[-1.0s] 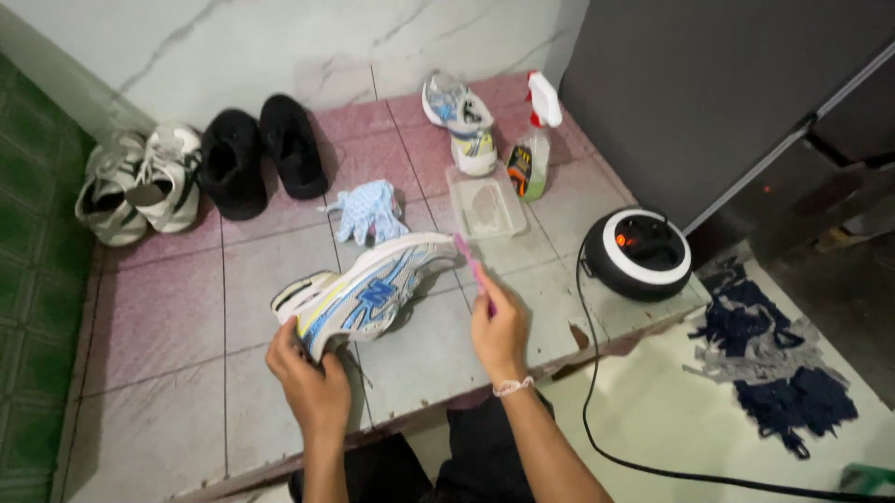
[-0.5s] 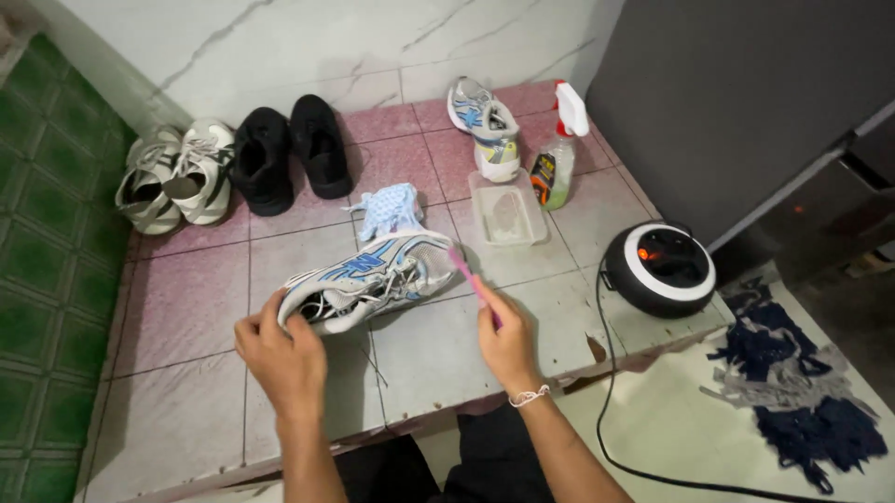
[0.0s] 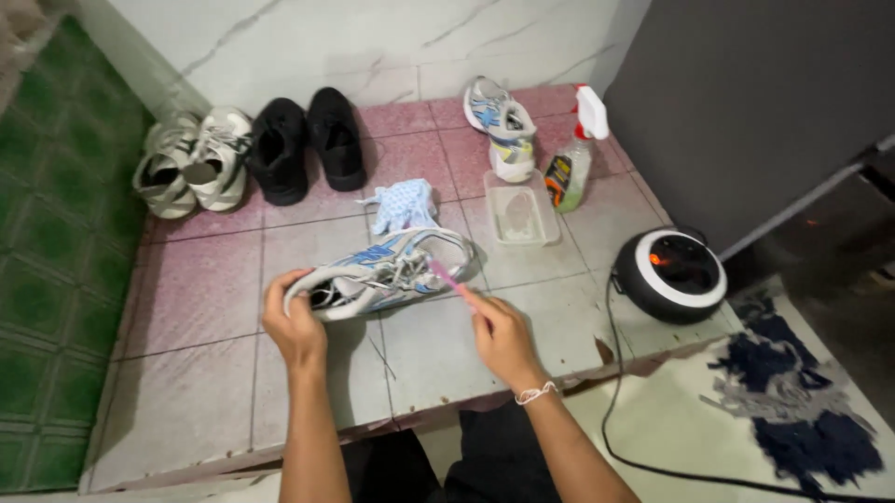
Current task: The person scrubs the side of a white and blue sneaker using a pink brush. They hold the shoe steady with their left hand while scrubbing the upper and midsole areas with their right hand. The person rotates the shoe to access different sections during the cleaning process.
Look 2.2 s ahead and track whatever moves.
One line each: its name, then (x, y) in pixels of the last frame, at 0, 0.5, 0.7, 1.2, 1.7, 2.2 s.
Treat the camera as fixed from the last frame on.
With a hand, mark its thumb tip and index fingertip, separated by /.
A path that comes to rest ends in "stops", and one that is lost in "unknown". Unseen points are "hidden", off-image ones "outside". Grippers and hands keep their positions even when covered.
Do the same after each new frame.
left hand: (304, 297)/(308, 275) (331, 274)/(319, 255) (328, 275)/(313, 247) (326, 275)/(314, 255) stops
right hand: (477, 313)/(460, 289) (556, 265)/(549, 240) (503, 325)/(480, 306) (516, 326)/(489, 309) (499, 341)/(480, 321) (503, 330)/(480, 309)

